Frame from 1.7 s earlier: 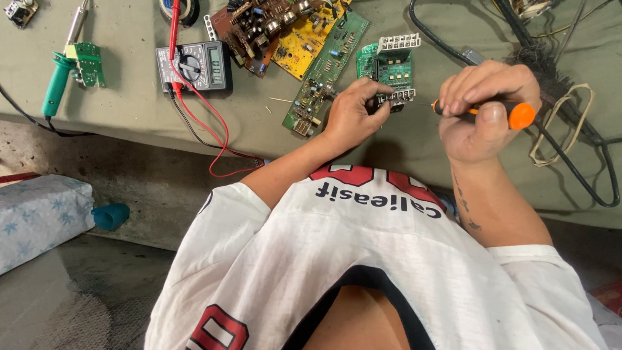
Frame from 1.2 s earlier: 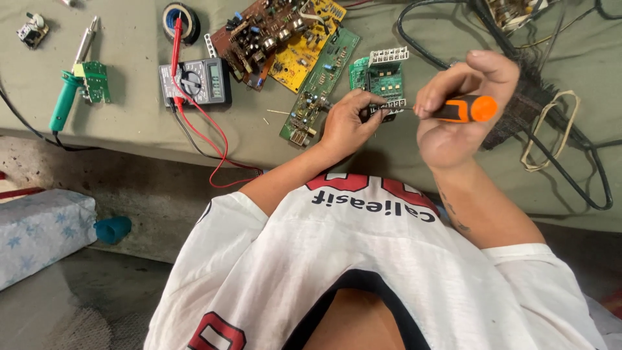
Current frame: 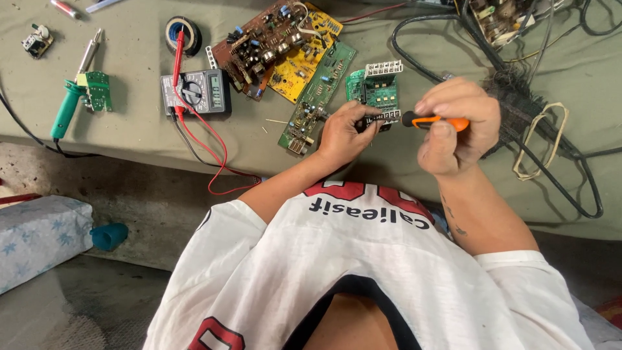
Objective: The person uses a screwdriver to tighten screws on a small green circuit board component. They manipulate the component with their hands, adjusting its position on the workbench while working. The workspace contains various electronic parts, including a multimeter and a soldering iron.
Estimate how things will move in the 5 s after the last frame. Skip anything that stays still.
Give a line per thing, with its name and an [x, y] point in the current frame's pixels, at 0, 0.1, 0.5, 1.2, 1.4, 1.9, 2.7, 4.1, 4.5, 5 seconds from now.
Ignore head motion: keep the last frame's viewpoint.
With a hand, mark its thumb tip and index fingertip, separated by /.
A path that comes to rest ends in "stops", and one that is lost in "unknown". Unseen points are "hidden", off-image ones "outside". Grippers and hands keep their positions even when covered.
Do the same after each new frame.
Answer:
orange and black screwdriver: [428, 122] [433, 118] [460, 116] [452, 127] [456, 136] [478, 171] [482, 166] [463, 181] [460, 184] [456, 183]
left hand: [378, 120]/[380, 110] [380, 121]/[379, 111] [382, 122]/[379, 112] [353, 130]/[364, 110] [345, 130]/[363, 109] [347, 123]/[360, 118] [344, 129]/[358, 117] [345, 111]/[355, 97] [348, 116]/[362, 109] [349, 115]/[350, 106]
right hand: [439, 124]/[435, 116] [452, 112]/[452, 108] [501, 104]/[502, 95] [445, 116]/[449, 113] [426, 126]/[426, 127] [443, 135]/[428, 143] [445, 137]/[430, 147] [452, 139]/[439, 131] [445, 137]/[431, 135] [441, 135]/[430, 139]

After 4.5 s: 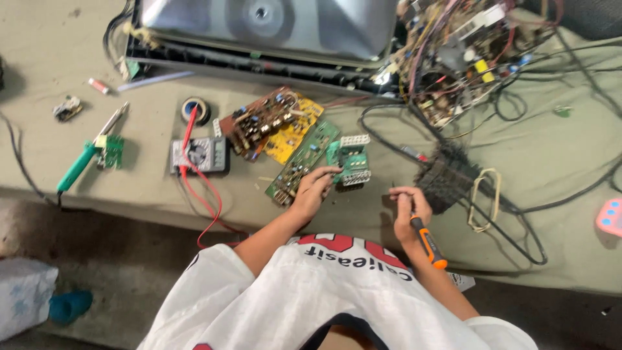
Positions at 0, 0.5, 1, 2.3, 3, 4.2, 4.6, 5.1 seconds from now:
orange and black screwdriver: [422, 231] [417, 230] [416, 231] [414, 229] [412, 232] [455, 208] [444, 233] [429, 234]
left hand: [327, 176]/[338, 170] [327, 175]/[328, 168] [343, 188]/[342, 183] [342, 189]/[349, 183] [337, 184]/[341, 177] [360, 164]/[360, 151] [352, 160]/[360, 157] [356, 166]/[361, 157]
right hand: [404, 192]/[394, 192] [401, 191]/[393, 194] [398, 191]/[391, 194] [397, 191]/[394, 192] [385, 197]/[383, 199] [434, 176]/[429, 177] [434, 225]/[393, 198] [400, 221]/[376, 202]

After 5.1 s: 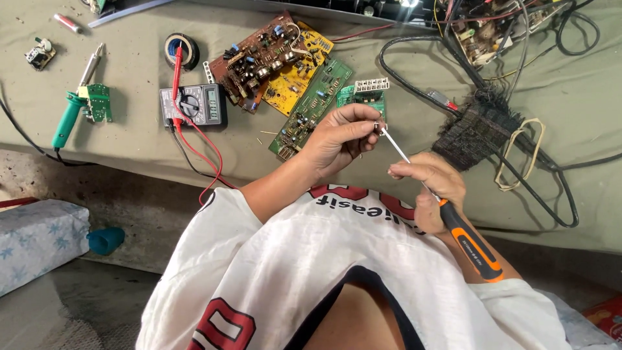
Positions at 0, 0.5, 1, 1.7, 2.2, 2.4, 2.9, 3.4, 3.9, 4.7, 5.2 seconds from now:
orange and black screwdriver: [451, 214] [478, 202] [472, 207] [469, 204] [466, 205] [470, 203] [466, 198] [433, 167] [434, 159] [435, 177] [436, 174]
left hand: [370, 125]/[378, 113] [371, 136]/[372, 128] [377, 132]/[380, 113] [379, 131]/[386, 118] [376, 130]/[386, 123] [375, 130]/[386, 124] [371, 129]/[380, 124] [352, 118]/[359, 106] [355, 118]/[361, 98] [363, 136]/[368, 116] [364, 135]/[368, 115]
right hand: [418, 199]/[392, 171] [476, 190]/[409, 170] [465, 200]/[400, 172] [457, 195]/[400, 168] [452, 194]/[396, 168] [461, 186]/[399, 166] [454, 170]/[394, 158] [400, 133]/[369, 138] [399, 128]/[371, 134] [408, 150]/[381, 154] [411, 146]/[380, 150]

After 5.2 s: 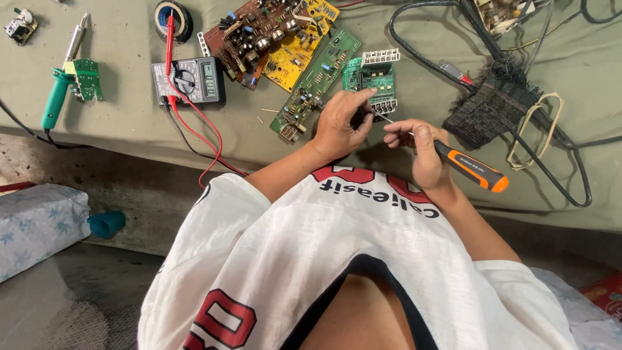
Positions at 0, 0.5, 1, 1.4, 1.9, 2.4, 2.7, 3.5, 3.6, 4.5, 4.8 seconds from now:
orange and black screwdriver: [447, 154] [438, 158] [451, 155] [441, 158] [427, 165] [445, 156] [448, 156] [444, 156] [443, 156] [444, 148] [446, 140]
left hand: [369, 112]/[375, 90] [369, 114]/[377, 97] [371, 111]/[377, 94] [371, 111]/[375, 97] [371, 113]/[376, 102] [371, 109]/[374, 105] stops
right hand: [421, 123]/[387, 129] [410, 129]/[381, 133] [425, 126]/[392, 130] [413, 128]/[386, 131] [392, 139]/[377, 138] [417, 127]/[387, 133] [426, 130]/[394, 130] [414, 129]/[389, 131] [412, 130]/[388, 132] [411, 119]/[386, 127] [413, 111]/[392, 121]

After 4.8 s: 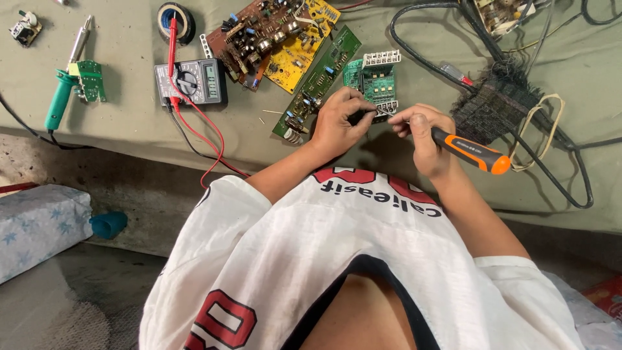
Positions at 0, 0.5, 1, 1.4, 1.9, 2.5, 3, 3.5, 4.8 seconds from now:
orange and black screwdriver: [447, 141] [454, 145] [450, 144] [445, 142] [441, 143] [434, 133] [431, 129] [425, 129] [432, 125]
left hand: [371, 109]/[375, 107] [372, 112]/[373, 107] [372, 110]/[372, 105] [372, 111]/[374, 106] [371, 111]/[374, 105] [374, 112]/[382, 110] [376, 111]/[378, 108] [374, 108]/[378, 105] [409, 124]/[417, 99]
right hand: [414, 112]/[393, 122] [424, 115]/[397, 123] [419, 116]/[394, 124] [412, 115]/[391, 125] [406, 115]/[388, 126] [392, 102]/[384, 121] [387, 102]/[386, 123] [443, 152]/[422, 115] [402, 123]/[423, 106]

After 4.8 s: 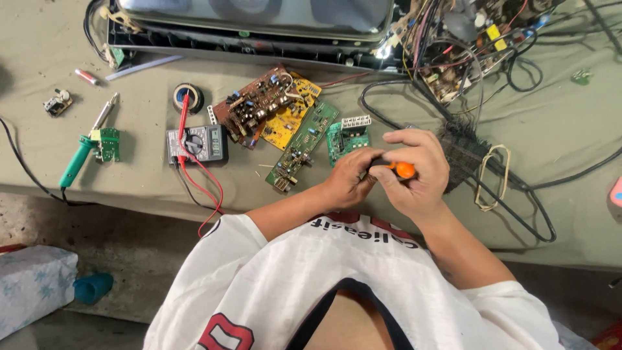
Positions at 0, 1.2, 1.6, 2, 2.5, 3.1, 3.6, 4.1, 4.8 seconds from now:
orange and black screwdriver: [394, 168] [371, 161] [380, 170] [393, 161] [396, 167] [371, 173] [374, 165] [388, 166] [384, 167]
left hand: [382, 171]/[386, 151] [360, 140]/[359, 94] [353, 162]/[361, 153] [350, 166]/[356, 158] stops
right hand: [370, 167]/[385, 154] [354, 174]/[366, 142] [370, 174]/[375, 158] [400, 164]/[394, 146] [401, 164]/[392, 165] [351, 178]/[374, 163] [374, 171]/[369, 153] [405, 174]/[386, 155] [398, 175]/[379, 159]

